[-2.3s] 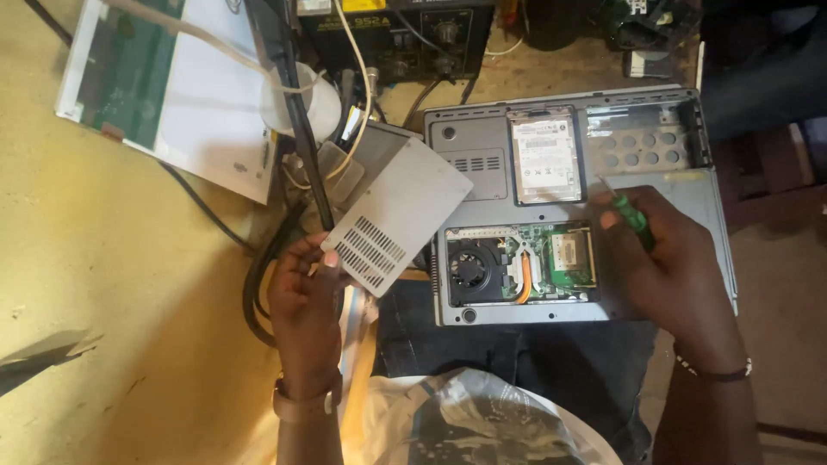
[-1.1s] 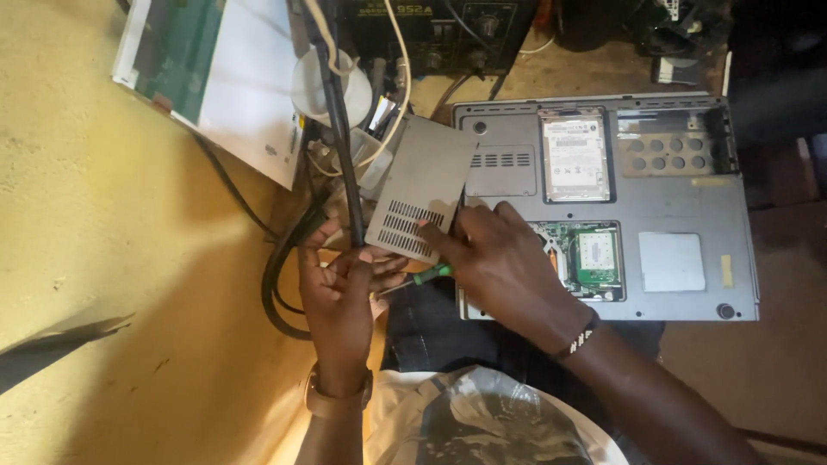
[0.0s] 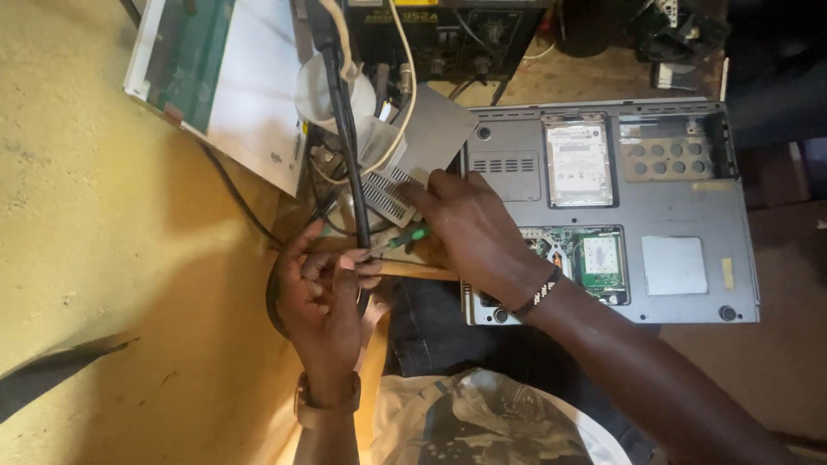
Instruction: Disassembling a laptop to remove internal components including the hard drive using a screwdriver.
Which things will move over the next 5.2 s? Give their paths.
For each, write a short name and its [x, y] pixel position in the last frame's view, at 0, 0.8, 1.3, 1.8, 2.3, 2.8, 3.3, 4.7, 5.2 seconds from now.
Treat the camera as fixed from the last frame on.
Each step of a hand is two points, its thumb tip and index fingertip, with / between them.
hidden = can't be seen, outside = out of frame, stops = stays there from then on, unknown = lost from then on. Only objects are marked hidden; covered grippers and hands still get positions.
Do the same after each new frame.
large gray vented cover panel: [413, 158] [409, 155] [400, 161] stops
green-handled screwdriver: [406, 238] [439, 171] [433, 172] [697, 169] [754, 260] [740, 257] [744, 254] [750, 262] [754, 265]
gray laptop: [610, 214] [610, 214] [610, 214] [602, 214] [590, 214] [583, 216] [584, 216] [578, 224] [580, 223]
left hand: [344, 257]/[319, 227] [439, 248]/[435, 202] [457, 253]/[418, 205] [463, 249]/[457, 194] [479, 240]/[486, 199] [485, 232]/[491, 194] [486, 234]/[493, 198] [526, 392]/[568, 402] [492, 435]/[515, 431]
right hand: [429, 239]/[397, 190] [468, 170]/[431, 138] [453, 160]/[405, 138] [665, 153]/[647, 110] [744, 246]/[738, 213] [733, 237]/[738, 207] [739, 236]/[742, 203] [742, 245]/[746, 214] [745, 246]/[749, 216]

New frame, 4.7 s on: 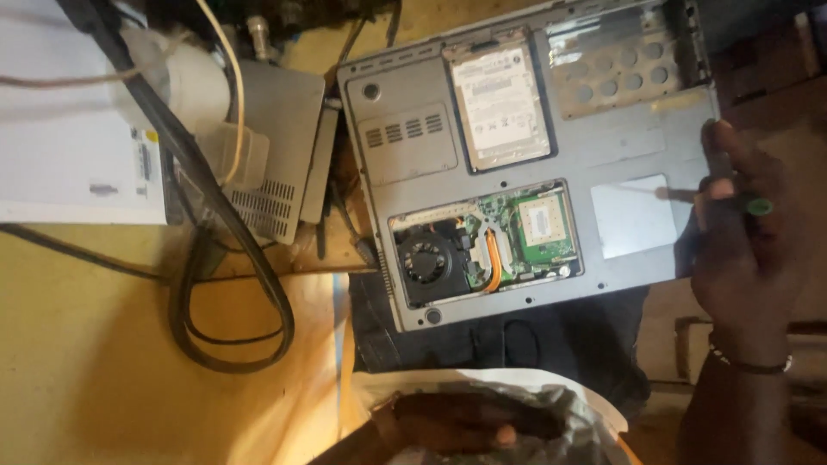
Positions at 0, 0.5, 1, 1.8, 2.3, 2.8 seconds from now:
green-handled screwdriver: [729, 203] [733, 206] [731, 200] [736, 195] [732, 193] [752, 159]
gray laptop: [535, 167] [537, 167] [532, 159] [540, 150] [538, 158] [489, 144]
left hand: [458, 419]/[512, 417] [454, 438]/[483, 423] outside/[488, 447] outside [356, 397]/[371, 388] [336, 201]/[343, 180]
right hand: [716, 182]/[721, 135] [720, 184]/[725, 138] [722, 178]/[720, 135] [720, 178]/[713, 134] [722, 185]/[719, 126] [750, 169]/[730, 178]

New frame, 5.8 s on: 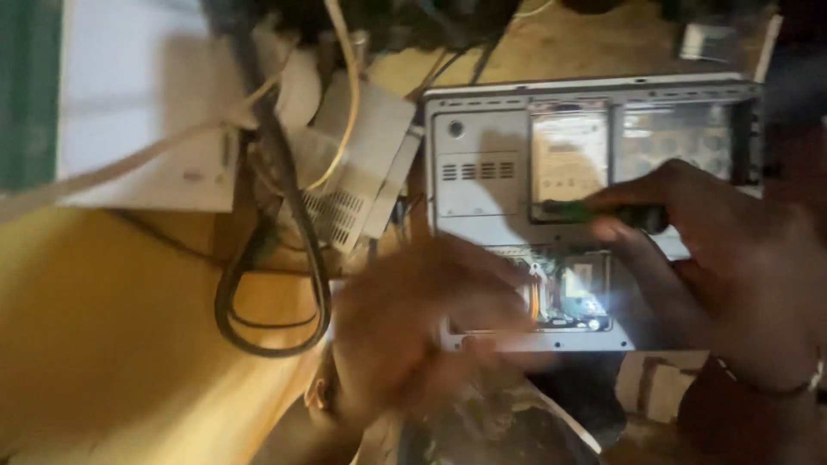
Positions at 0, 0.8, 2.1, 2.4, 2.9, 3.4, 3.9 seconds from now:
green-handled screwdriver: [575, 211] [568, 206] hidden [545, 193] [537, 204] [550, 195] [548, 211]
right hand: [603, 212]/[607, 185] [578, 220]/[582, 197] [547, 252]/[496, 217] [563, 162]/[556, 165] [559, 198]/[538, 174] [575, 207]/[544, 170] [561, 217]/[541, 182]

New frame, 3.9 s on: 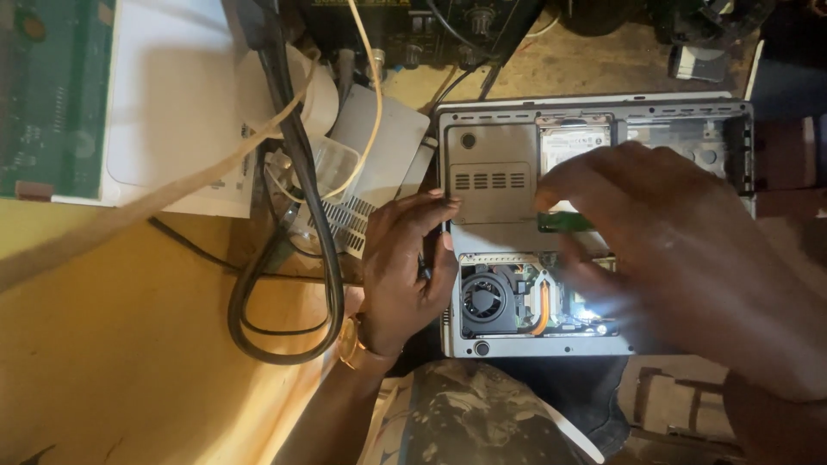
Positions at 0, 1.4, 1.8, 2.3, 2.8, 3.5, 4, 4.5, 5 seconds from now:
green-handled screwdriver: [556, 222] hidden [545, 226] [493, 224] [483, 230] [473, 221] hidden hidden hidden
left hand: [444, 233]/[453, 207] [445, 236]/[456, 210] [447, 236]/[456, 209] [446, 237]/[443, 203] [445, 238]/[443, 205] [446, 237]/[448, 204] [453, 242]/[449, 228] [479, 241]/[465, 230] [478, 228]/[469, 209]
right hand: [568, 228]/[549, 196] [558, 238]/[549, 223] [608, 253]/[565, 249] [509, 238]/[500, 229] [504, 238]/[483, 226] [459, 262]/[465, 212] [434, 214]/[504, 256] [436, 276]/[452, 205] [434, 278]/[410, 169]

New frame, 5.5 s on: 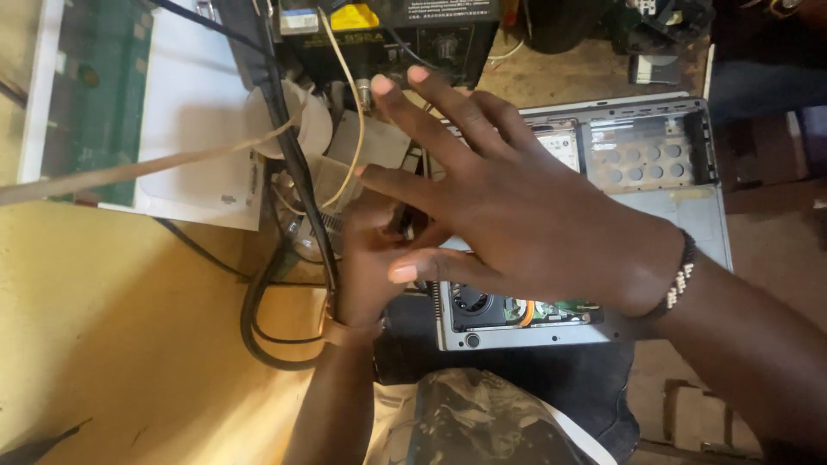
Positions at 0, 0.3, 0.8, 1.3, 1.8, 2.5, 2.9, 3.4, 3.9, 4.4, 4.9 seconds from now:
green-handled screwdriver: hidden hidden hidden [450, 210] [447, 212] [444, 220] [487, 197] [583, 155] [511, 215] [502, 242] [495, 240]
left hand: [443, 213]/[419, 222] [444, 218]/[438, 221] [451, 218]/[436, 190] [447, 219]/[444, 210] [463, 213]/[432, 182] [444, 230]/[435, 176] [452, 229]/[425, 164] [418, 218]/[423, 188] stops
right hand: [393, 275]/[353, 175] [399, 268]/[358, 174] [405, 266]/[367, 172] [413, 257]/[374, 174] [415, 259]/[382, 173] [447, 216]/[442, 209] [506, 213]/[482, 187] [572, 180]/[552, 143] [510, 225]/[510, 178] [499, 225]/[508, 212] [498, 226]/[501, 203]

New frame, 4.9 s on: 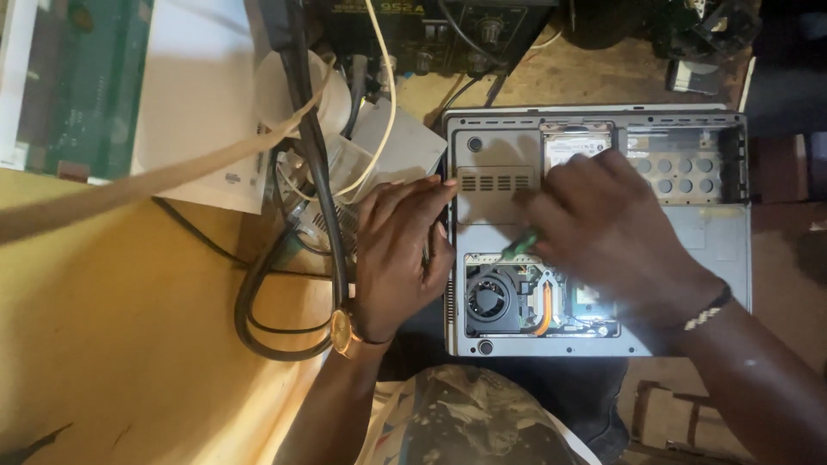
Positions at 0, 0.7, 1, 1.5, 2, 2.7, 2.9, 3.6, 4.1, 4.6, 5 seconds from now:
green-handled screwdriver: [519, 247] [700, 265] [728, 292] [725, 293] [727, 290] [694, 281] [690, 280] [703, 290] [705, 286] [704, 285] [713, 289]
small gray vented memory cover: [496, 194] [496, 194] [496, 194] [500, 197] [504, 199] [389, 262] [375, 260] [398, 217] [392, 200] stops
left hand: [439, 219]/[452, 184] [482, 224]/[538, 150] [478, 214]/[549, 163] [493, 201]/[552, 165] [499, 201]/[492, 218] [384, 262]/[385, 279] [368, 266]/[375, 271] [391, 255]/[405, 209] [425, 234]/[391, 195] [420, 221]/[393, 188] [426, 226]/[398, 189]
right hand: [523, 232]/[531, 209] [702, 274]/[702, 250] [734, 301]/[727, 274] [734, 303]/[726, 277] [737, 303]/[738, 278] [701, 289]/[699, 267] [698, 295]/[696, 265] [713, 298]/[711, 273] [712, 299]/[712, 270] [711, 301]/[714, 271] [724, 304]/[723, 275]

